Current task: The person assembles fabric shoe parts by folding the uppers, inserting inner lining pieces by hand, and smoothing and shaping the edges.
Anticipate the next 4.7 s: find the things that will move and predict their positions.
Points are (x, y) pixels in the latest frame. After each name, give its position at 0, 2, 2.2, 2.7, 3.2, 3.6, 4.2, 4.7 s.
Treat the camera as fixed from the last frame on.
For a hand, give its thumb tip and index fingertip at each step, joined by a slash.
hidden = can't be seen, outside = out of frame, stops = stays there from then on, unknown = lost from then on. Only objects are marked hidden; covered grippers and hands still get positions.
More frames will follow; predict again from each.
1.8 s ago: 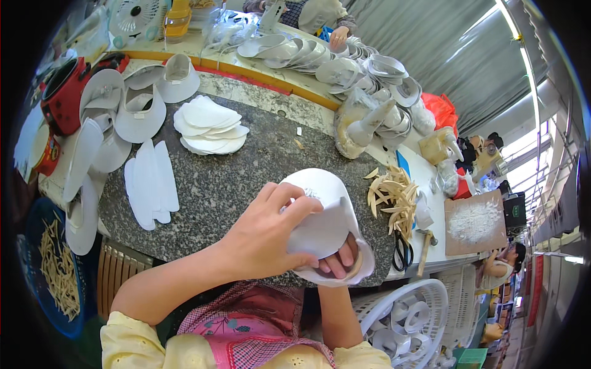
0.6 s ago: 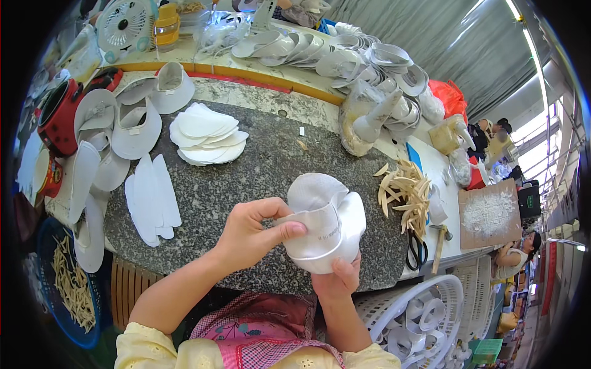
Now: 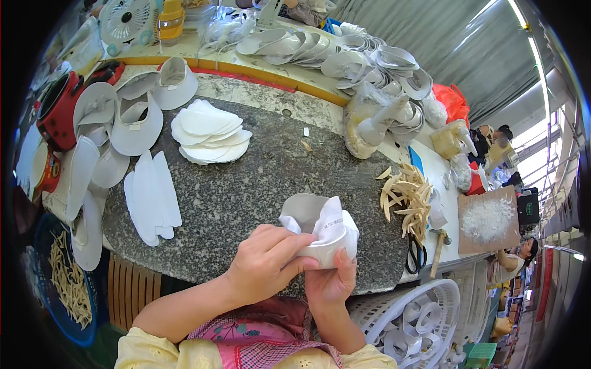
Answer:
white shoe upper with rhinestone bow: (320, 231) (291, 269) (295, 269) (292, 270) (295, 256) (295, 253) (296, 261) (296, 255)
left hand: (313, 267)/(309, 240) (260, 290)/(262, 285) (267, 295)/(268, 285) (272, 297)/(273, 289) (279, 292)/(281, 282) (266, 286)/(270, 283) (274, 295)/(280, 286) (277, 291)/(284, 276)
right hand: (341, 254)/(338, 222) (294, 281)/(304, 258) (287, 281)/(291, 266) (290, 291)/(303, 262) (297, 297)/(311, 270) (313, 289)/(311, 253) (309, 292)/(317, 256) (314, 277)/(315, 252)

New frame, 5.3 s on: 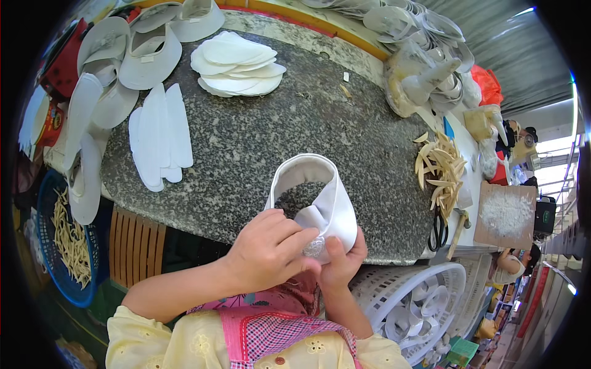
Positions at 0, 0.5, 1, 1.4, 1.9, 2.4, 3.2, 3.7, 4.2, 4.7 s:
white shoe upper with rhinestone bow: (319, 208) (327, 222) (320, 222) (318, 231) (319, 229) (317, 225) (333, 207) (313, 212) (296, 178) (310, 188)
left hand: (306, 263)/(312, 239) (304, 263)/(309, 246) (299, 253)/(297, 242) (333, 222)/(329, 223) (333, 222)/(335, 219) (340, 212)/(336, 215) (332, 236)/(332, 221) (299, 242)/(303, 239) (283, 231)/(291, 218) (284, 243)/(292, 233)
right hand: (329, 238)/(334, 219) (334, 236)/(339, 214) (341, 242)/(341, 216) (338, 258)/(340, 222) (344, 247)/(347, 217) (346, 249)/(336, 204) (352, 242)/(355, 223) (343, 254)/(350, 238) (320, 232)/(317, 224) (323, 247)/(319, 232)

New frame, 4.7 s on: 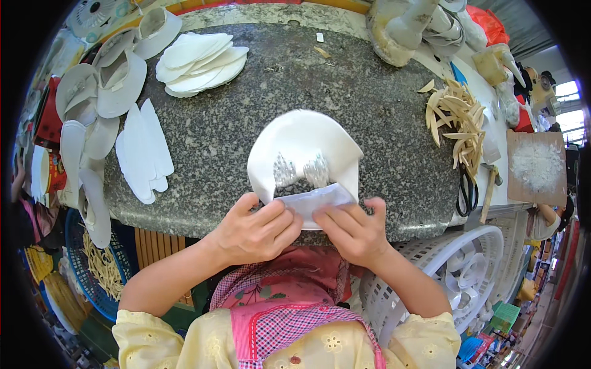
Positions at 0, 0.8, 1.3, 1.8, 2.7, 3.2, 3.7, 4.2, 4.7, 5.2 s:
white shoe upper with rhinestone bow: (303, 166) (315, 153) (321, 169) (310, 170) (293, 149) (305, 196) (301, 180) (323, 134) (307, 149) (301, 150)
left hand: (284, 231)/(290, 220) (282, 224)/(293, 204) (286, 230)/(302, 206) (275, 219)/(290, 192) (289, 188)/(309, 160) (264, 238)/(278, 217) (274, 257)/(291, 240) (275, 171)/(292, 151) (276, 197)/(280, 184) (275, 173)/(280, 167)
right hand: (330, 230)/(322, 214) (335, 227)/(321, 207) (332, 230)/(320, 204) (327, 225)/(324, 196) (305, 211)/(296, 192) (332, 243)/(320, 229) (337, 228)/(324, 216) (333, 186)/(331, 165) (310, 186)/(314, 176) (302, 199)/(295, 183)

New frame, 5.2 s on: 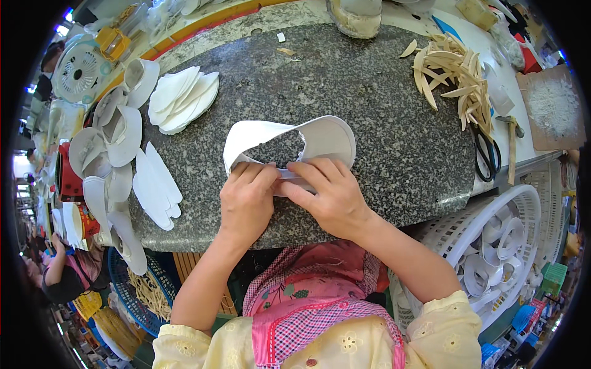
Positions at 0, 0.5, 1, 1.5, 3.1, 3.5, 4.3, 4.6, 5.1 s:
white shoe upper with rhinestone bow: (291, 152) (287, 143) (289, 150) (291, 158) (517, 237) hidden hidden hidden hidden
white fabric shoe upper with inner label: (128, 244) (128, 244) (128, 244) (128, 244) (128, 244) (128, 244) (144, 245) (190, 246) (181, 250)
white fabric shoe upper: (96, 205) (96, 205) (96, 205) (96, 205) hidden (91, 175) (110, 193) (114, 201) (117, 196)
left hand: (273, 180)/(275, 173) (268, 169)/(270, 161) (273, 205)/(271, 174) (251, 204)/(271, 184) unknown
right hand: (302, 199)/(291, 185) (303, 196)/(288, 181) (301, 210)/(288, 174) (350, 194)/(330, 177) (496, 243)/(512, 233) (316, 228)/(316, 215) (136, 248)/(111, 197) (154, 242)/(146, 219) (151, 243)/(151, 208)

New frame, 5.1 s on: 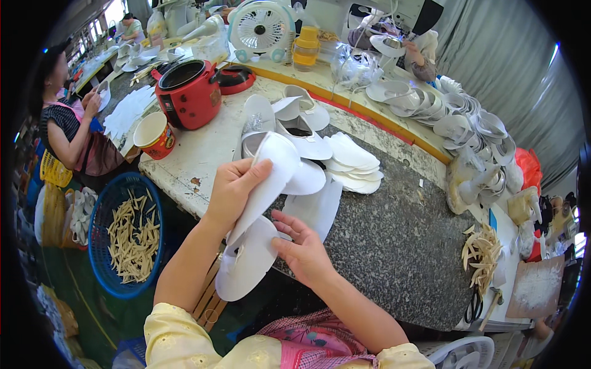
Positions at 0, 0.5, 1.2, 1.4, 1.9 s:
white fabric shoe upper with inner label: (248, 258) (267, 278) (386, 254) (384, 254) (375, 252)
white fabric shoe upper: (266, 180) (227, 158) (222, 162) (208, 174) (208, 174)
left hand: (270, 163)/(277, 177) (219, 122)/(226, 138) (262, 187)/(254, 160) (363, 259)/(382, 255) (369, 269)/(372, 263)
right hand: (269, 242)/(273, 213) (297, 278)/(309, 238) (426, 247)/(434, 230) (385, 275)/(392, 263) (383, 276)/(387, 267)

